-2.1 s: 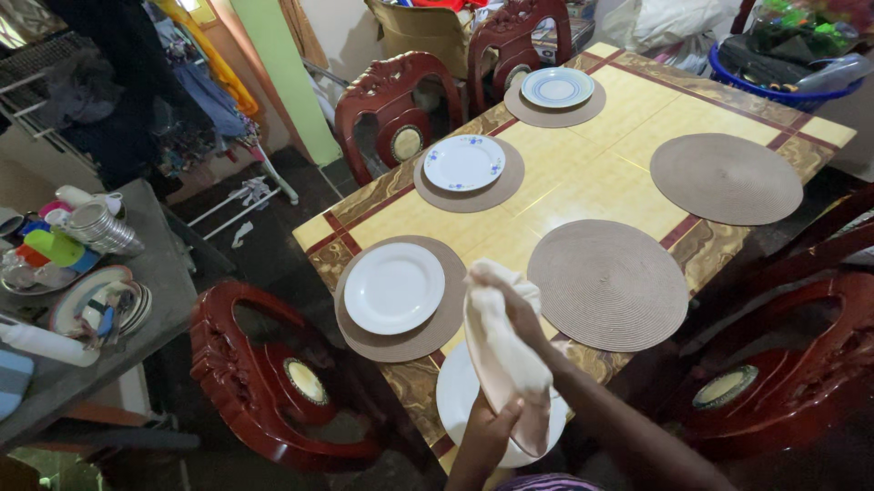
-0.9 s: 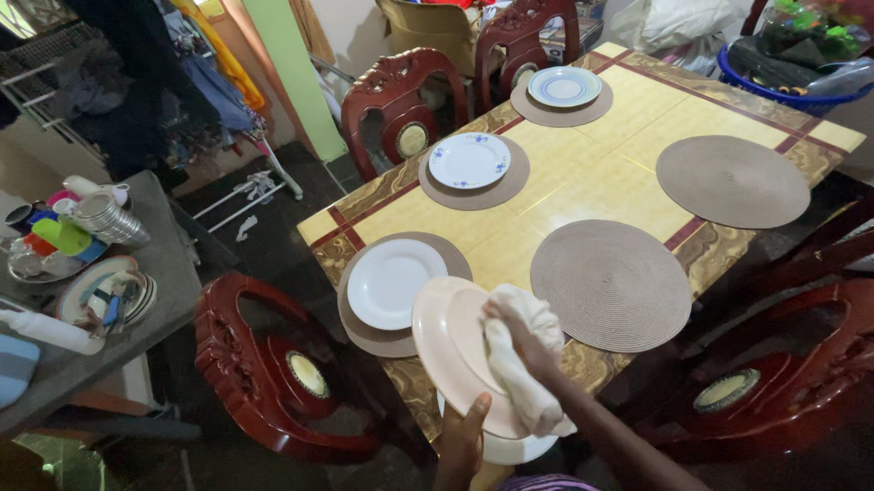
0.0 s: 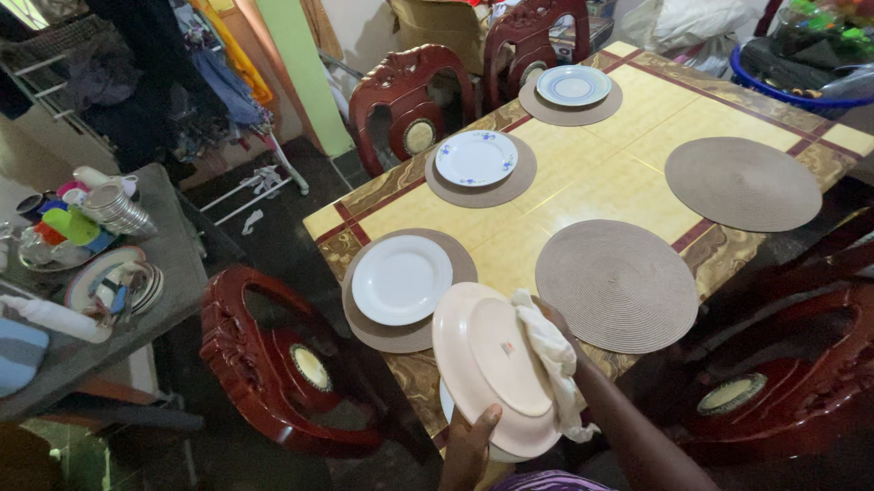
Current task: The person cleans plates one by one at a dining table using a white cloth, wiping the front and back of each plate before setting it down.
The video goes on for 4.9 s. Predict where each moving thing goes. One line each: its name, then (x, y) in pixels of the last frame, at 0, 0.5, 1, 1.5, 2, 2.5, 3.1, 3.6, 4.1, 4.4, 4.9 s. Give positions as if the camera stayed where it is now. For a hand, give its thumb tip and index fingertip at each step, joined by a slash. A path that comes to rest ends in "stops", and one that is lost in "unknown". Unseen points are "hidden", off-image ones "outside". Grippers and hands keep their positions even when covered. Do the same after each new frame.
colourful leaf-patterned plate with pink underside: (496, 370) (497, 367) (477, 360) (490, 361) (495, 375) (472, 339) (482, 331) (538, 331) (503, 334) (496, 334) (497, 356)
white cloth: (553, 360) (544, 359) (494, 370) (505, 322) (507, 334) (532, 373) (560, 342) (563, 277) (599, 297) (529, 359) (494, 325)
left hand: (495, 410)/(486, 383) (502, 408)/(493, 380) (484, 387)/(477, 361) (504, 396)/(501, 371) (503, 412)/(496, 389) (483, 376)/(478, 354) (460, 384)/(471, 366) (414, 368)/(434, 332) (475, 373)/(466, 345) (465, 366)/(452, 343) (483, 383)/(458, 352)
right hand: (521, 308)/(514, 304) (522, 305)/(523, 292) (482, 362)/(455, 343) (476, 293)/(459, 273) (470, 311)/(453, 293) (497, 335)/(494, 302) (547, 307)/(541, 299) (582, 265)/(583, 258) (624, 246)/(615, 235) (521, 313)/(513, 297) (474, 303)/(473, 271)

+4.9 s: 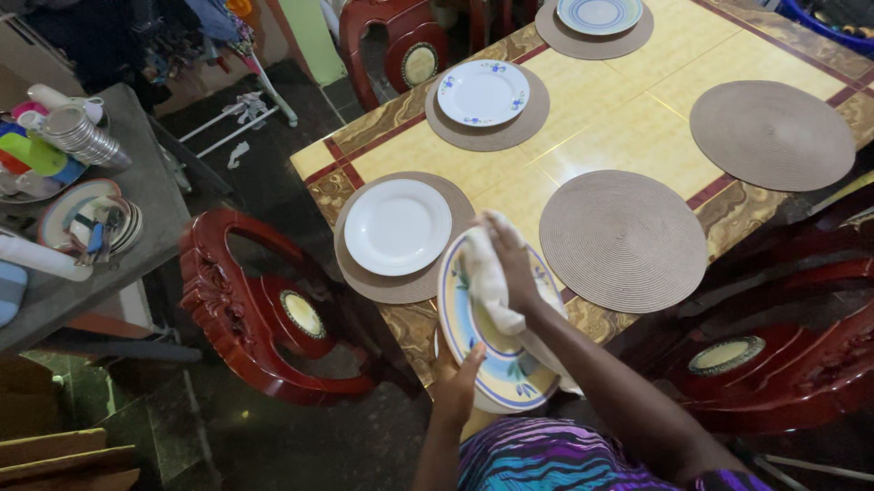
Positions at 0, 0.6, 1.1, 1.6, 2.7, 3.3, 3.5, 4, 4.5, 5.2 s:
colourful leaf-patterned plate with pink underside: (496, 319) (443, 306) (450, 286) (519, 285) (619, 318) (610, 345) (619, 355) (692, 331) (768, 302) (757, 297)
white cloth: (494, 284) (514, 364) (468, 365) stops
left hand: (480, 347)/(455, 313) (429, 340)/(413, 308) (435, 333)/(408, 321) (484, 327)/(459, 295) (618, 376)/(638, 359) (600, 405)/(619, 394) (605, 417)/(627, 405) (681, 396)/(712, 383) (765, 365)/(793, 353) (757, 355)/(778, 351)
right hand: (475, 263)/(476, 228) (530, 344)/(521, 304) (485, 358)/(494, 315) (550, 326)/(568, 327) (669, 357)/(687, 361) (653, 389)/(669, 399) (655, 402)/(672, 408) (754, 379)/(758, 380) (819, 347)/(833, 348) (792, 349)/(817, 345)

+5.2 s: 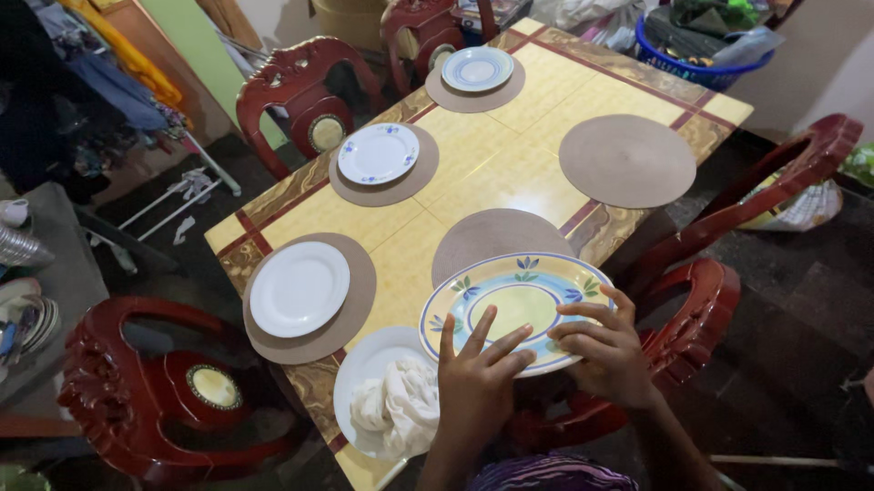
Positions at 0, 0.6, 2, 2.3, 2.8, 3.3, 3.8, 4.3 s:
colourful leaf-patterned plate with pink underside: (516, 312) (534, 307) (591, 282) (585, 283) (609, 264) (647, 236) (628, 233) (595, 245)
left hand: (514, 365)/(529, 359) (534, 361)/(551, 354) (599, 332)/(616, 318) (587, 334)/(606, 318) (612, 319)/(633, 297) (663, 286)/(676, 263) (641, 279)/(657, 257) (601, 293)/(619, 267)
right hand: (555, 354)/(565, 348) (577, 344)/(581, 340) (631, 306)/(638, 303) (623, 312)/(630, 304) (646, 285)/(653, 280) (683, 248)/(692, 243) (664, 250)/(671, 243) (628, 262)/(636, 254)

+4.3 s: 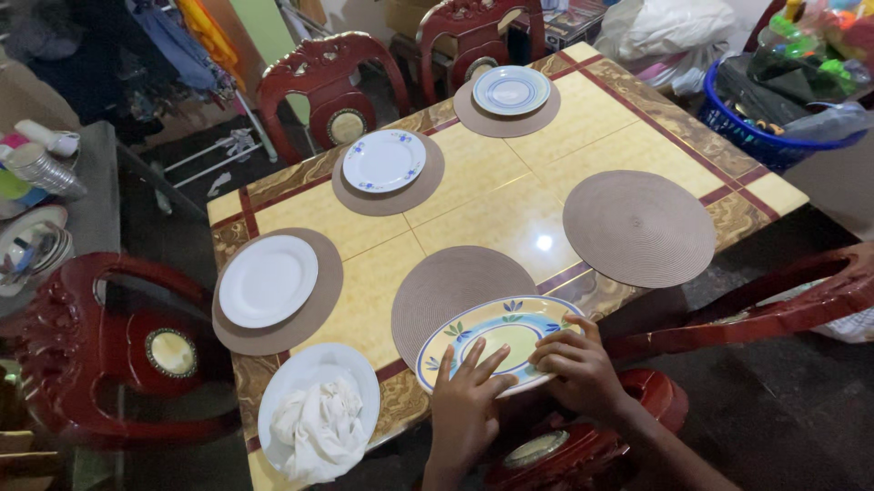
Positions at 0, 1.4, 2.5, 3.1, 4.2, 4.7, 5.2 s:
colourful leaf-patterned plate with pink underside: (503, 345) (480, 291) (482, 296) (482, 297) (476, 293) (477, 306) (477, 306)
left hand: (489, 400)/(514, 380) (478, 328)/(490, 302) (531, 378)/(524, 372) (536, 387)/(522, 377) (498, 359)/(484, 328) (482, 303)/(460, 289) (468, 330)/(453, 303)
right hand: (534, 374)/(542, 369) (511, 310)/(506, 306) (516, 325)/(498, 312) (516, 335)/(496, 311) (525, 334)/(487, 310) (530, 286)/(509, 261) (550, 279)/(519, 265)

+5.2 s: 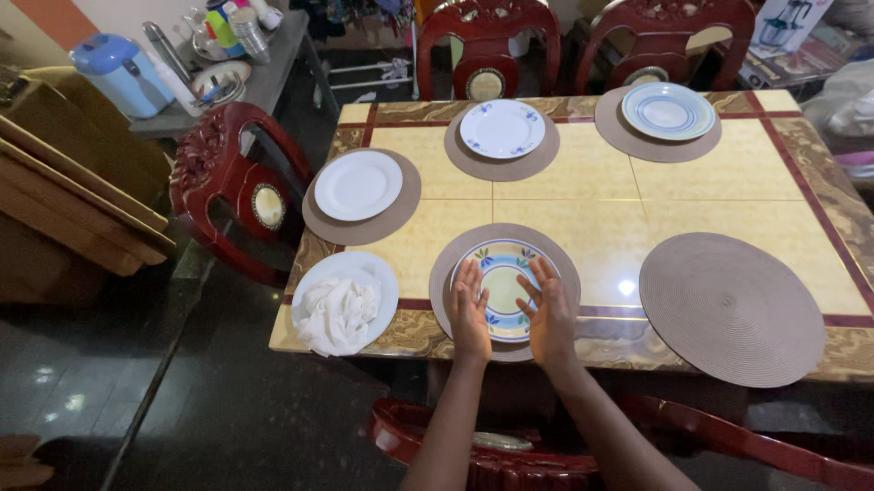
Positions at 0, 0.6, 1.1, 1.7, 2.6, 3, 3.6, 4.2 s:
left hand: (459, 283)/(466, 261) (456, 292)/(465, 268) (393, 316)/(418, 283) (342, 325)/(376, 295) (352, 337)/(385, 305) (348, 327)/(383, 297) (278, 304)/(324, 282) (277, 294)/(323, 274)
right hand: (554, 280)/(540, 259) (563, 281)/(549, 259) (541, 316)/(529, 285) (476, 344)/(472, 310) (484, 347)/(477, 312) (465, 337)/(461, 300) (379, 324)/(387, 291) (371, 321)/(385, 289)

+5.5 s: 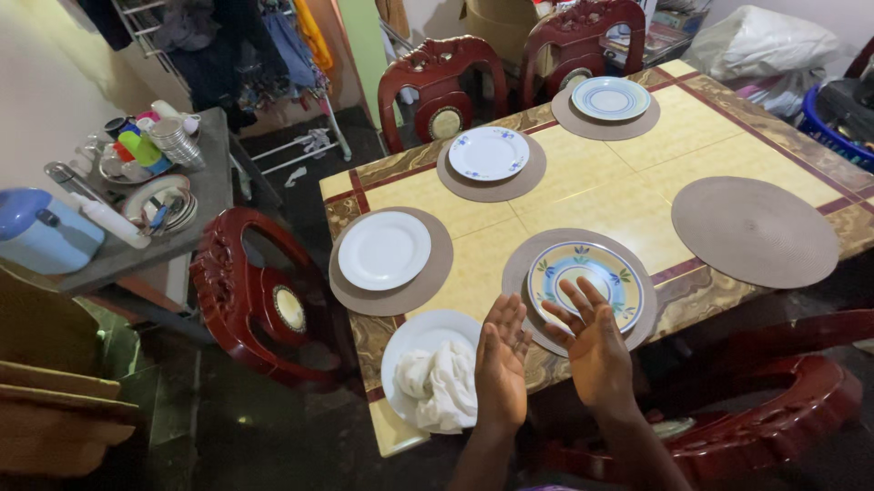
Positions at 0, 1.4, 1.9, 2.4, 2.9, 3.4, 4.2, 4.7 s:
left hand: (485, 327)/(503, 298) (437, 361)/(458, 327) (410, 367)/(436, 333) (342, 351)/(377, 321) (308, 344)/(350, 320) (324, 330)/(364, 308) (329, 306)/(367, 291) (305, 297)/(347, 291)
right hand: (610, 306)/(579, 278) (554, 346)/(529, 314) (530, 350)/(510, 317) (458, 349)/(449, 317) (428, 358)/(427, 326) (433, 340)/(433, 310) (418, 320)/(421, 294) (376, 335)/(396, 310)

